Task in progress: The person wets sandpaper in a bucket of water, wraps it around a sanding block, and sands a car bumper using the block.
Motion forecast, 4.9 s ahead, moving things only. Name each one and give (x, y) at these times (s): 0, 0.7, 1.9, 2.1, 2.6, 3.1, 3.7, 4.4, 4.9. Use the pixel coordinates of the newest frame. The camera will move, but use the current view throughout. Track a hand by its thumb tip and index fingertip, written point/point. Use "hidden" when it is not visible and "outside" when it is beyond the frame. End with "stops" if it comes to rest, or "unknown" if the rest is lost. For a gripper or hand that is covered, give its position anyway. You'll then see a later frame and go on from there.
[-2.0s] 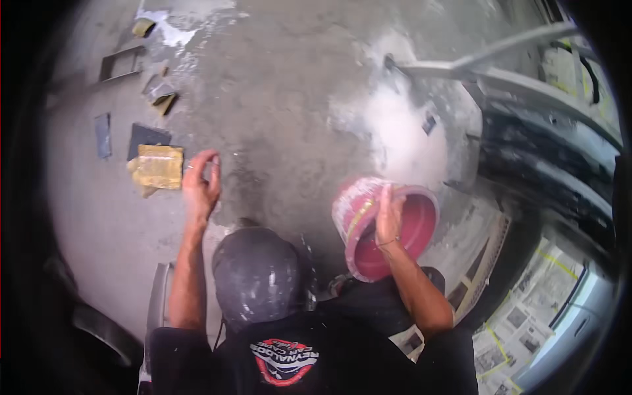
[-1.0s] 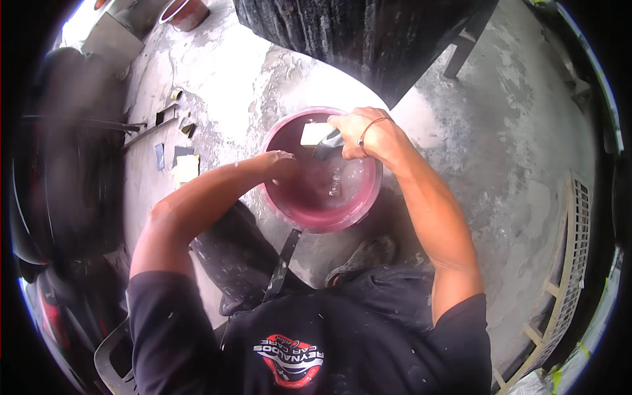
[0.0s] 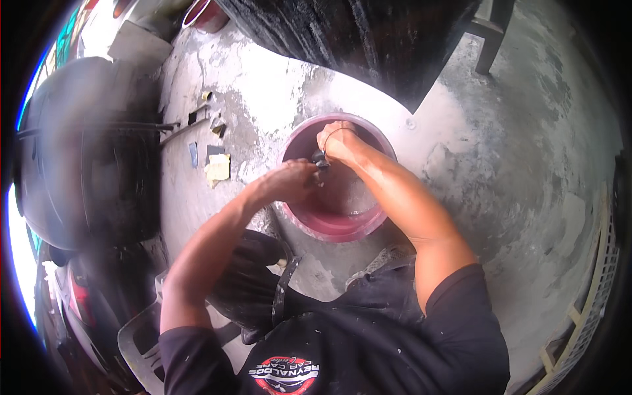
tan sanding block: hidden (307, 142) (275, 106) (270, 85) (278, 88) (263, 82) (257, 100) (270, 80) (268, 77)
dark sandpaper sheet with olive backing: (320, 160) (347, 127) (270, 112) (265, 104) (263, 109) (256, 106) (262, 109) (278, 107) (279, 111)
left hand: (312, 187)/(316, 178) (315, 155)/(323, 144) (239, 97)/(272, 77) (274, 128)/(276, 75) (227, 93)/(273, 80) (222, 93)/(264, 77) (240, 92)/(243, 65) (262, 96)/(274, 70) (261, 106)/(270, 71)
right hand: (331, 157)/(329, 148) (350, 143)/(355, 114) (266, 108)/(270, 105) (268, 74)/(264, 71) (271, 86)/(280, 68) (266, 88)/(266, 71) (262, 98)/(249, 80) (267, 81)/(271, 66) (255, 96)/(268, 63)

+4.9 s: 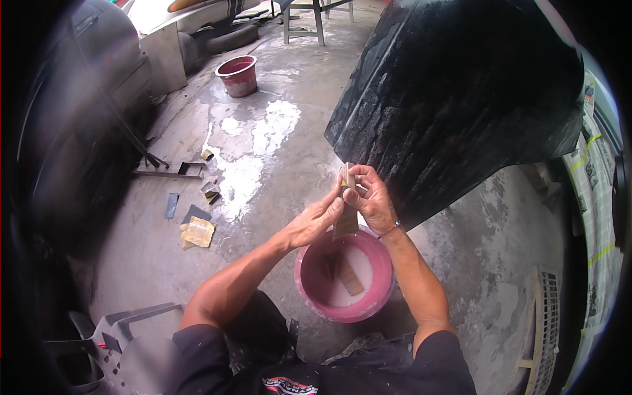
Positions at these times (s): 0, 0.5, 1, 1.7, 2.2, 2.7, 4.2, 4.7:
tan sanding block: (348, 183) (356, 175) (359, 179) (369, 274) hidden hidden (372, 249) (368, 241)
dark sandpaper sheet with olive backing: (346, 210) (350, 207) (352, 194) (369, 287) (386, 283) (392, 282) (368, 269) (338, 273)
folded black and yellow sandpaper: (188, 236) (188, 236) (188, 236) (188, 236) (188, 236) (184, 241) (170, 226) (205, 214)
left hand: (345, 203)/(333, 175) (354, 204)/(347, 178) (364, 218)/(344, 171) (190, 245)/(189, 244) (196, 250)/(187, 247) (184, 249)/(183, 249) (159, 238)/(160, 241) (182, 220)/(181, 212)
right hand: (345, 194)/(348, 172) (363, 191)/(362, 167) (365, 187)/(365, 169) (369, 272)/(357, 252) (375, 266)/(374, 260) (377, 267)/(373, 259) (368, 256)/(370, 246) (360, 256)/(368, 241)

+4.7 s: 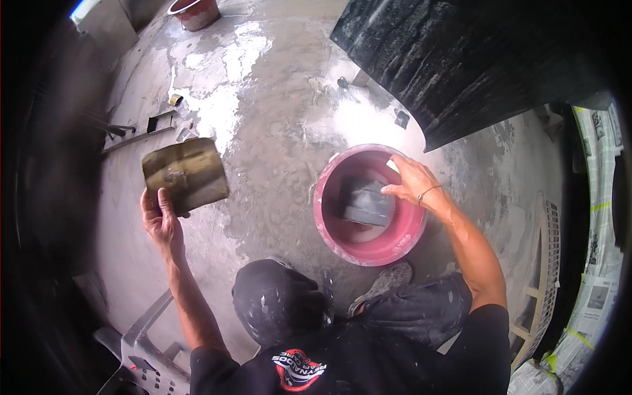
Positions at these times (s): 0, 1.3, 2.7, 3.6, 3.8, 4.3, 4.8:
tan sanding block: (394, 165) (392, 159) (428, 140) (431, 140) (436, 139) (445, 135) (475, 136)
folded black and yellow sandpaper: (186, 176) (388, 160) (425, 148) (436, 144) (444, 148) (408, 155) (433, 161)
left hand: (161, 190)/(157, 180) (339, 144)/(340, 132) (399, 146)/(401, 144) (406, 144)/(397, 120) (405, 153)/(404, 137) (372, 126)/(373, 122) (414, 170)/(402, 149)
right hand: (387, 184)/(393, 164) (390, 170)/(386, 153) (420, 137)/(417, 156) (409, 168)/(417, 144) (409, 167)/(423, 147) (435, 141)/(425, 147) (440, 140)/(426, 142)

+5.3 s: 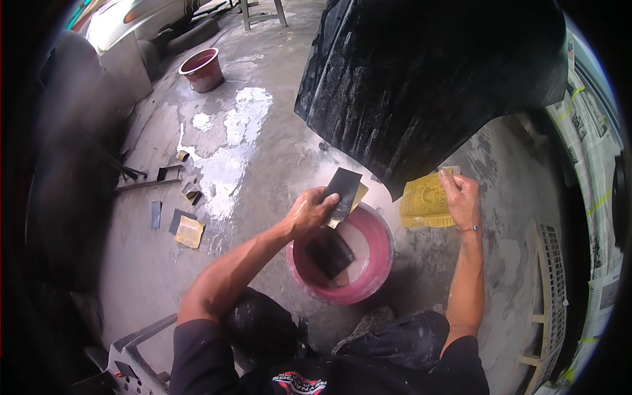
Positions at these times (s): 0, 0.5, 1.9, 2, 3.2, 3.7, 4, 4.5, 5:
tan sanding block: (451, 173) (317, 134) (372, 189) (368, 184) (357, 174) (355, 185) (368, 195) (346, 207) (350, 198)
folded black and yellow sandpaper: (344, 195) (351, 223) (346, 184) (345, 184) (356, 178) (358, 188) (369, 196) (347, 208) (351, 200)
yellow-backed printed sandpaper sheet: (428, 200) (244, 151) (246, 164) stops
left hand: (338, 197)/(335, 204) (347, 233)/(355, 223) (339, 182)/(346, 171) (340, 183)/(349, 173) (351, 201)/(353, 165) (354, 197)/(350, 176) (339, 228)/(335, 227) (370, 260)/(372, 256) (339, 238)/(337, 234)
right hand: (440, 172)/(443, 192) (294, 159)/(309, 148) (378, 175)/(375, 158) (377, 179)/(378, 154) (352, 199)/(367, 173) (351, 206)/(356, 189) (360, 205)/(366, 189) (345, 223)/(348, 206) (345, 217)/(354, 199)

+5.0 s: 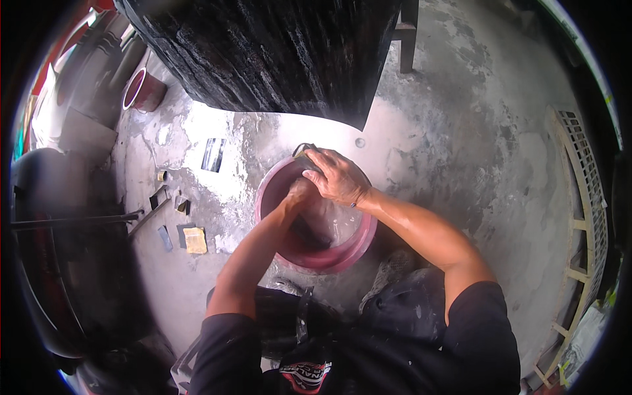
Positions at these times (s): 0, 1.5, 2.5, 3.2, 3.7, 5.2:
left hand: (324, 191)/(321, 187) (338, 127)/(349, 136) unknown
right hand: (307, 175)/(309, 151) (482, 301)/(489, 300) unknown

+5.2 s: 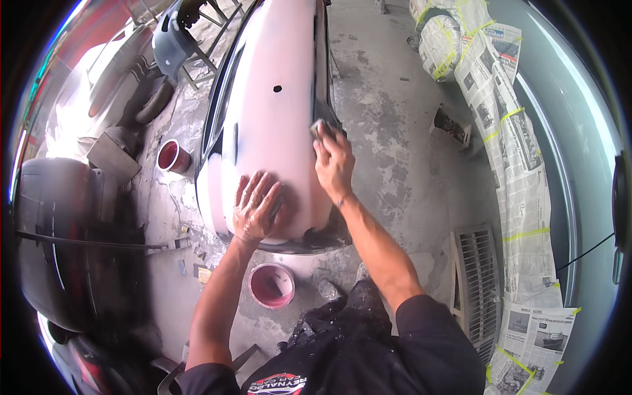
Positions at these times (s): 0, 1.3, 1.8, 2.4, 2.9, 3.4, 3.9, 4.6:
tan sanding block: (321, 131) (326, 210) (326, 156) (321, 132) (315, 181) (320, 193) (335, 157) (327, 185)
folded black and yellow sandpaper: (323, 132) (327, 211) (328, 157) (323, 133) (316, 182) (321, 194) (337, 158) (328, 186)
right hand: (313, 159)/(315, 143) (317, 207)/(323, 190) (318, 174)/(323, 160) (317, 157)/(318, 142) (314, 185)/(316, 169) (315, 199)/(319, 186) (323, 177)/(329, 182) (324, 188)/(331, 187)

